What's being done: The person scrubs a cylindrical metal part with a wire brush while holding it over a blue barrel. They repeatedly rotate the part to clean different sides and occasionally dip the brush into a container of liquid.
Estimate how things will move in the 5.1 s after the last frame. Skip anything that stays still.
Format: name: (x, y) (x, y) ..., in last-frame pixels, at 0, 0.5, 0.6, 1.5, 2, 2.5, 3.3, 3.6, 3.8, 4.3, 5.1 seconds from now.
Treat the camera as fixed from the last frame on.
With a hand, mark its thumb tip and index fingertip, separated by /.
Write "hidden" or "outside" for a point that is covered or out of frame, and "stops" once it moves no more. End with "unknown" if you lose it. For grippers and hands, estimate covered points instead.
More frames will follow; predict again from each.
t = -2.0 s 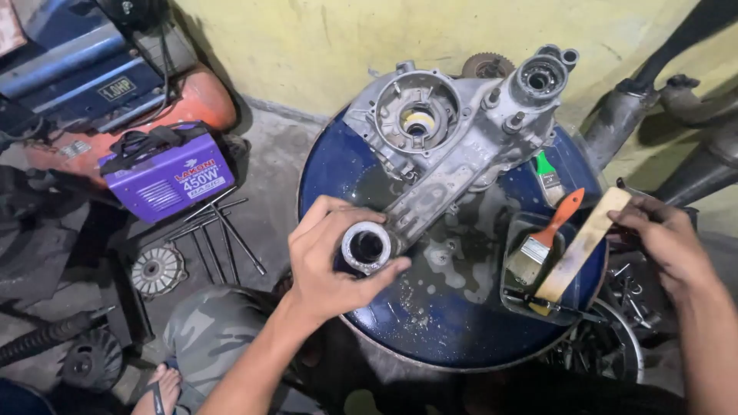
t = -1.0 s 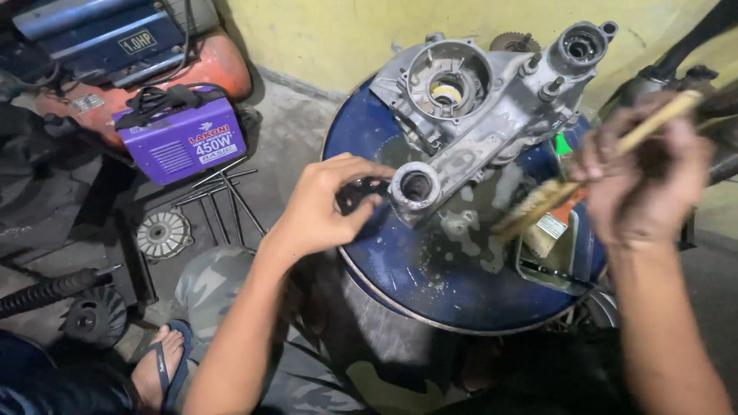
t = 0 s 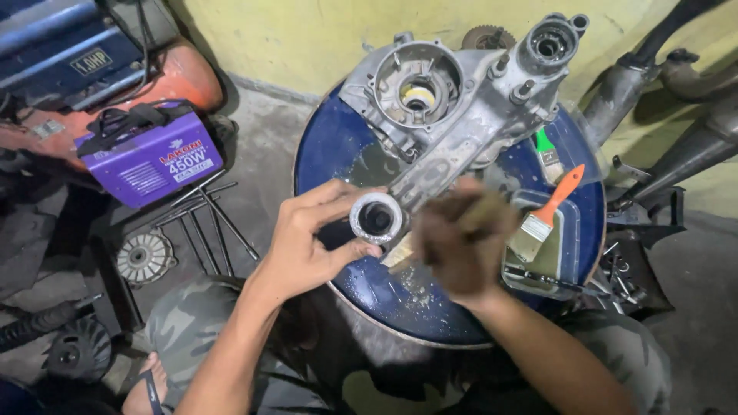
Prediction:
wooden-handled wire brush: (444, 227) (505, 205) (444, 222) (481, 214) (486, 227) (443, 233) (495, 208) (485, 190) (460, 205) (472, 210) (472, 211)
right hand: (410, 219)/(455, 237) (554, 158)/(559, 161) (440, 188)/(442, 217) (520, 176)/(523, 201) (574, 206)/(524, 223) (462, 200)/(483, 200) (527, 170)/(534, 196) (492, 142)/(508, 170) (466, 155)/(461, 187) (458, 170)/(470, 205) (467, 170)/(475, 205)

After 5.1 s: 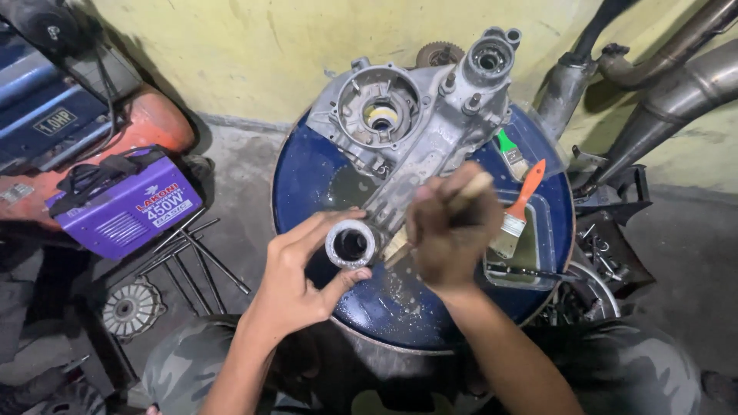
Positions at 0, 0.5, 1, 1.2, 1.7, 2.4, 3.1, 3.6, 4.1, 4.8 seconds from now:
grey metal engine casing: (422, 134) (422, 138) (423, 137) (423, 139) (423, 139) (440, 140) (432, 136) (411, 142) (397, 143) (400, 143)
wooden-handled wire brush: (435, 221) (432, 233) (427, 229) (424, 234) (428, 233) (509, 191) (453, 209) (431, 251) (396, 300) (417, 272)
left hand: (374, 271)/(362, 220) (374, 272)/(364, 219) (373, 269)/(363, 219) (373, 268)/(363, 220) (374, 269)/(362, 218) (394, 247)/(364, 218) (393, 261)/(355, 213) (370, 270)/(354, 213) (338, 274)/(344, 213) (279, 253)/(333, 233)
right hand: (425, 184)/(437, 215) (421, 199)/(433, 234) (430, 192)/(438, 211) (432, 200)/(435, 227) (445, 178)/(450, 204) (516, 154)/(515, 159) (509, 277)/(482, 217) (484, 281)/(470, 238) (426, 298)/(367, 274) (485, 298)/(452, 266)

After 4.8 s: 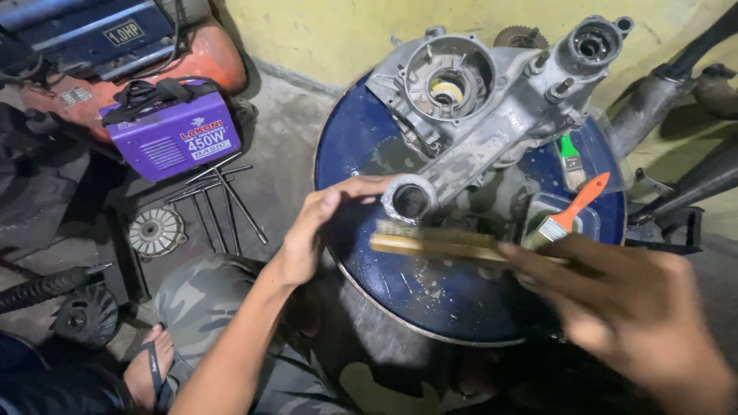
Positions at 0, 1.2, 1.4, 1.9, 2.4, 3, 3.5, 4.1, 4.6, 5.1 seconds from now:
grey metal engine casing: (489, 105) (515, 100) (515, 100) (515, 100) (512, 99) (507, 101) (514, 105) stops
wooden-handled wire brush: (467, 248) (471, 265) (450, 256) (447, 253) (473, 257) (432, 247) (450, 252) (441, 249) (479, 261) (459, 250)
left hand: (337, 192)/(391, 188) (340, 199)/(395, 163) (327, 190)/(382, 158) (345, 202)/(392, 176) (367, 223)/(402, 182) (334, 223)/(397, 188) (371, 227)/(394, 190) (389, 222)/(400, 192) (363, 221)/(403, 188) (362, 227)/(401, 189)
right hand: (535, 290)/(508, 249) (573, 312)/(500, 260) (505, 279)/(472, 253) (523, 281)/(471, 254) (547, 302)/(516, 252) (486, 280)/(453, 245) (510, 277)/(480, 252) (499, 257)/(448, 242) (528, 278)/(498, 242) (500, 269)/(483, 238)

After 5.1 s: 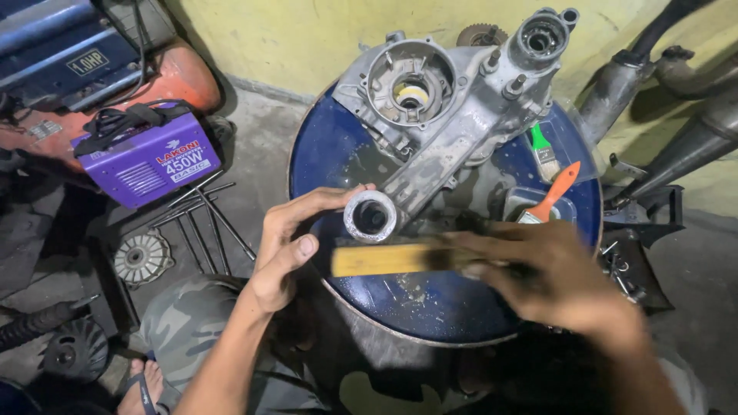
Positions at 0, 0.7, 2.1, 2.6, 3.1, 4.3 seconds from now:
grey metal engine casing: (453, 111) (463, 109) (457, 101) (457, 93) stops
wooden-handled wire brush: (427, 256) (576, 221) (509, 216) (464, 217) (422, 245) (407, 252)
left hand: (313, 247)/(357, 202) (399, 240)/(364, 195) (348, 217)/(372, 190) (347, 230)/(372, 186) (338, 221)/(378, 187) (294, 234)/(376, 186)
right hand: (468, 271)/(448, 242) (618, 249)/(615, 225) (551, 235)/(548, 208) (503, 212)/(492, 199) (463, 242)/(449, 204) (436, 250)/(432, 235)

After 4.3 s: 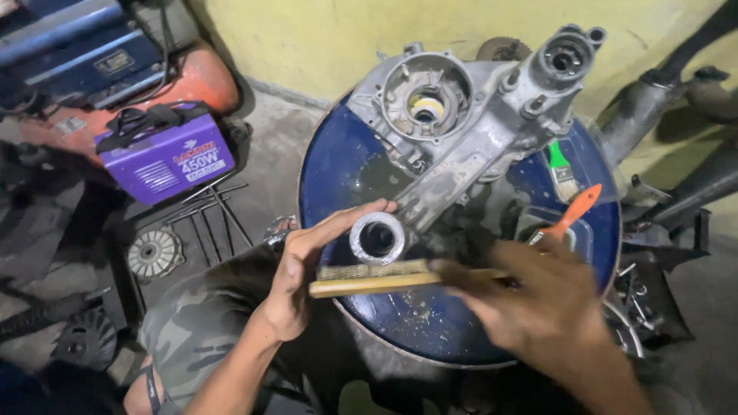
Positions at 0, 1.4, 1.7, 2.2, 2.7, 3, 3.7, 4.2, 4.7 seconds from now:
wooden-handled wire brush: (413, 278) (403, 295) (408, 285) (412, 287) (430, 244) (420, 260) (409, 281) (420, 257) (409, 278)
left hand: (294, 264)/(384, 210) (393, 267)/(389, 210) (396, 267)/(389, 210) (399, 271)/(388, 206) (404, 265)/(389, 206) stops
right hand: (443, 276)/(439, 264) (377, 368)/(408, 330) (377, 352)/(413, 312) (377, 340)/(412, 300) (396, 297)/(435, 256) (384, 299)/(425, 260) (378, 317)/(417, 285) (386, 303)/(426, 265) (368, 338)/(406, 295)

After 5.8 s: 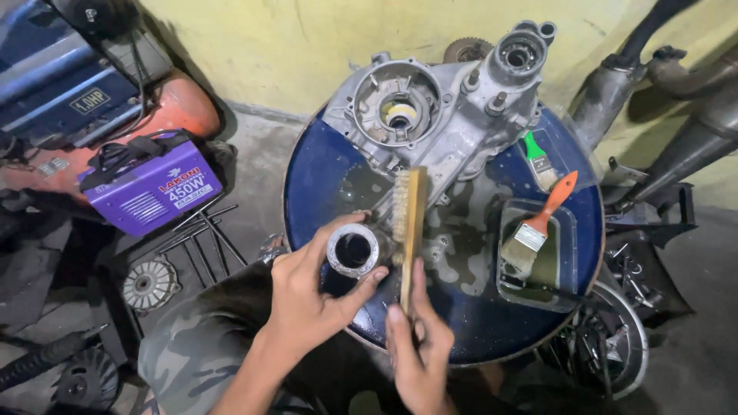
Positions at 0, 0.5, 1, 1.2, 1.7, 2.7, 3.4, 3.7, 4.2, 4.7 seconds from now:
wooden-handled wire brush: (409, 242) (406, 259) (432, 288) (406, 239) (415, 240) (481, 254) (592, 274) (583, 275) (543, 259) (428, 268)
left hand: (383, 268)/(358, 222) (388, 282)/(361, 223) (397, 280)/(371, 230) (397, 278)/(369, 227) (394, 279)/(370, 228) (393, 276)/(369, 229) (396, 281)/(372, 226) (393, 283)/(368, 225) (399, 283)/(367, 226) (397, 283)/(375, 233)
right hand: (394, 312)/(419, 263) (413, 324)/(415, 266) (449, 359)/(443, 292) (415, 304)/(412, 236) (417, 297)/(417, 233) (508, 304)/(497, 288) (609, 316)/(611, 291) (599, 309)/(594, 283) (552, 314)/(553, 283) (419, 310)/(438, 274)

